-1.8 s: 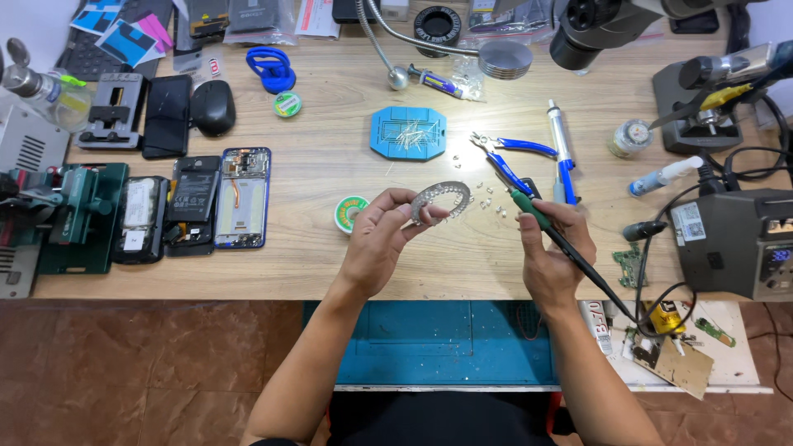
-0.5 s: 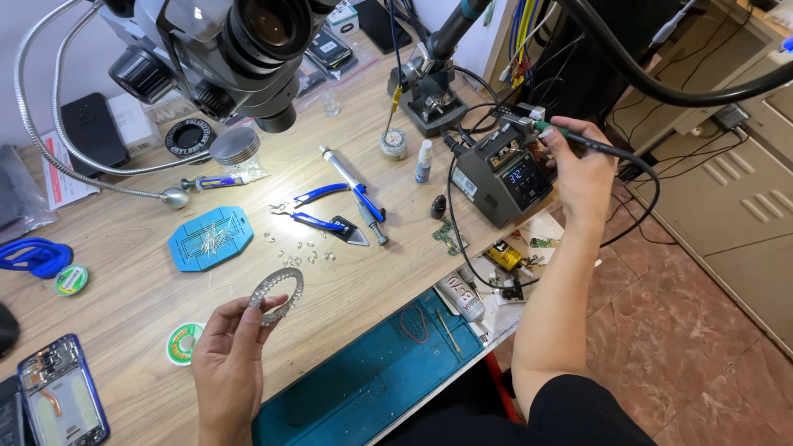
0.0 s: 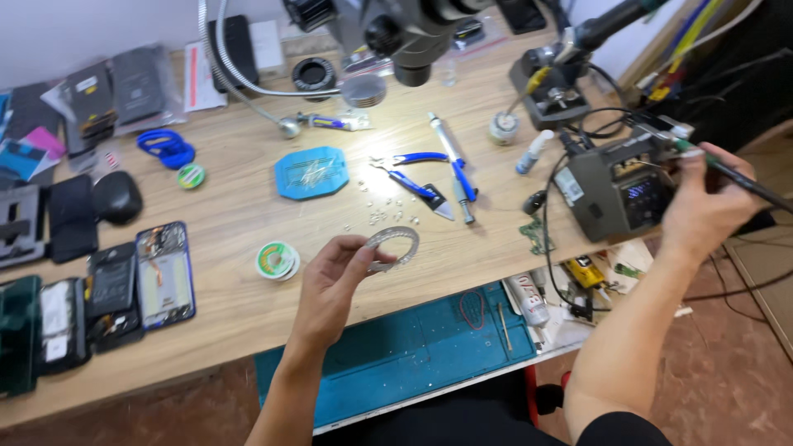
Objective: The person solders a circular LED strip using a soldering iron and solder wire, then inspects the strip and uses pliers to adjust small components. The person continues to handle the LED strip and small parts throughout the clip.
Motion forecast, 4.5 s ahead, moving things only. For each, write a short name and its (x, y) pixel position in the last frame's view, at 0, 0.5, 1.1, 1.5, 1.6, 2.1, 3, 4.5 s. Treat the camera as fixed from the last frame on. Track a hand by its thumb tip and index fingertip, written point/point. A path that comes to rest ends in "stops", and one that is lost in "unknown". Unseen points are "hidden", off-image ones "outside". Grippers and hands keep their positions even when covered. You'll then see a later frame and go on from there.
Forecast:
circular LED ring board: (393, 248) (435, 226) (447, 232) (434, 232) (432, 230) (422, 216) (390, 184) (438, 214)
tiny clear LED: hidden hidden hidden hidden hidden hidden (475, 217) (469, 201)
left hand: (367, 250)/(374, 248) (419, 237)/(423, 227) (449, 268)/(445, 246) (447, 263)/(437, 250) (445, 258)/(433, 246) (436, 235)/(434, 220) (384, 196)/(385, 182) (421, 208)/(421, 192)
right hand: (695, 149)/(703, 148) (789, 241)/(788, 254) (464, 250)/(471, 234) (453, 249)/(460, 247) (450, 246)/(456, 243) (440, 226)/(445, 219) (474, 215)/(475, 213) (472, 202)/(480, 192)

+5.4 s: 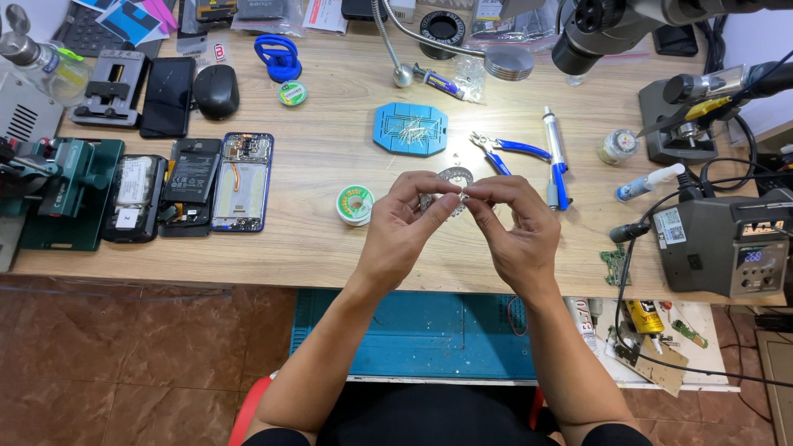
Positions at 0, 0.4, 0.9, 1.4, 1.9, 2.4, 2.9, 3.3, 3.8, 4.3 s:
left hand: (455, 196)/(457, 185) (442, 193)/(437, 171) (447, 205)/(447, 185) (457, 212)/(452, 191) (456, 210)/(453, 192) (448, 195)/(444, 179) (448, 196)/(441, 185) (454, 198)/(440, 184) (454, 201)/(441, 194) (457, 204)/(444, 196)

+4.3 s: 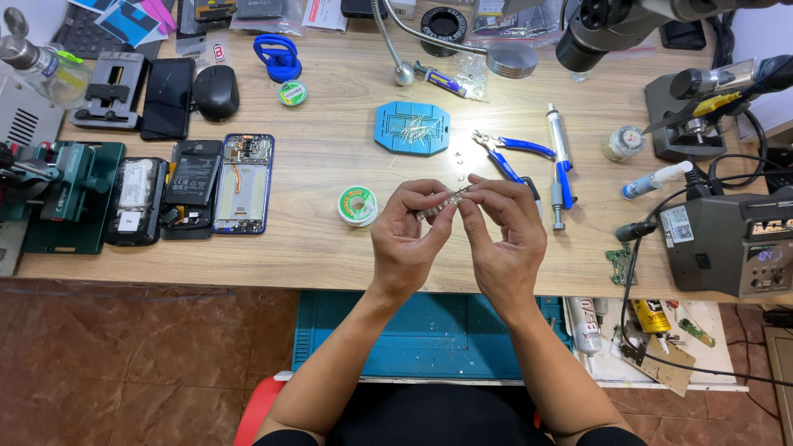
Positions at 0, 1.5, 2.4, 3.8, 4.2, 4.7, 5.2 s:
circular LED ring board: (444, 204) (447, 212) (445, 220) (388, 176) (394, 180) (406, 180) (431, 185)
tiny clear LED: (458, 197) (464, 209) (463, 215) hidden hidden hidden hidden
left hand: (458, 206)/(445, 197) (463, 217)/(448, 209) (462, 222)/(454, 211) (360, 163)/(373, 148) (364, 166)/(376, 153) (376, 166)/(394, 147) (416, 164)/(424, 151)
right hand: (460, 198)/(463, 193) (465, 209)/(468, 204) (468, 214)/(473, 210) (435, 187)/(442, 185) (468, 182)/(470, 178) (462, 161)/(465, 156) (475, 168)/(479, 159)

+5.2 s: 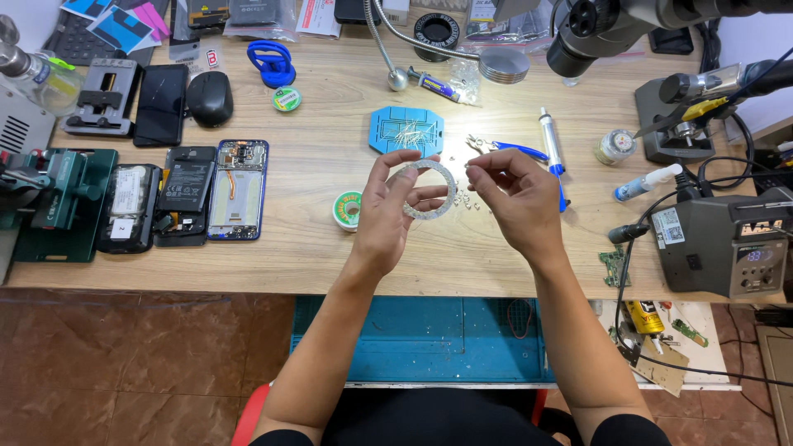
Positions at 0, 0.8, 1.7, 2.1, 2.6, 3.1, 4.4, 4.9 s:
circular LED ring board: (426, 190) (431, 188) (447, 206) (443, 204) (439, 209) (444, 223) (438, 224) (436, 221)
tiny clear LED: (467, 166) (451, 184) (470, 182) (468, 184) (464, 186) (457, 198) stops
left hand: (411, 169)/(419, 156) (443, 187)/(445, 183) (436, 188)/(439, 174) (433, 187)/(439, 168) (432, 189)/(435, 177) (445, 196)/(450, 190) stops
right hand: (469, 172)/(474, 164) (456, 184)/(457, 179) (473, 181)/(475, 173) (470, 185)/(474, 174) (464, 189)/(468, 180) (460, 197)/(462, 186) (470, 196)/(468, 193) (466, 198)/(462, 195)

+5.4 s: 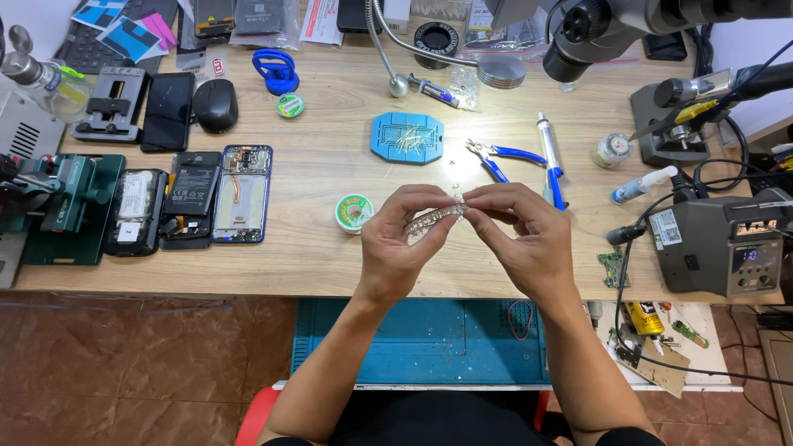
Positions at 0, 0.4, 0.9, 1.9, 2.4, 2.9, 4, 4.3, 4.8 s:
circular LED ring board: (434, 219) (442, 217) (448, 210) (455, 212) (453, 206) (452, 206) (444, 210) stops

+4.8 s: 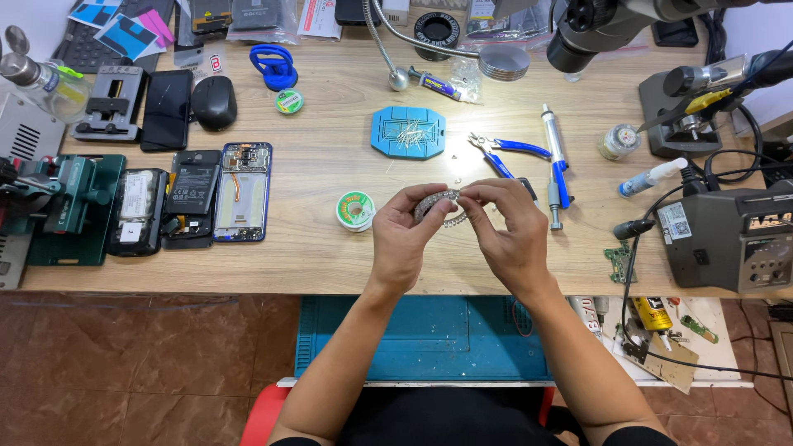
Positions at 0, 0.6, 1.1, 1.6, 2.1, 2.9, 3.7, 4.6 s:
circular LED ring board: (442, 208) (437, 216) (433, 222) (433, 223) (434, 224) (434, 228) (422, 221) (427, 228)
tiny clear LED: (455, 196) (456, 201) (453, 212) (453, 212) (456, 212) (457, 215) (490, 171) (477, 169)
left hand: (449, 202)/(443, 184) (454, 207)/(446, 193) (451, 215)/(443, 201) (448, 213)/(443, 201) (451, 217)/(442, 203) (453, 221)/(447, 206) (436, 202)/(434, 193) (477, 173)/(473, 165)
right hand: (463, 193)/(464, 193) (462, 202)/(461, 200) (459, 210)/(458, 210) (460, 210)/(460, 208) (460, 213)/(461, 211) (463, 220)/(462, 213) (500, 169)/(501, 166) (484, 172)/(489, 165)

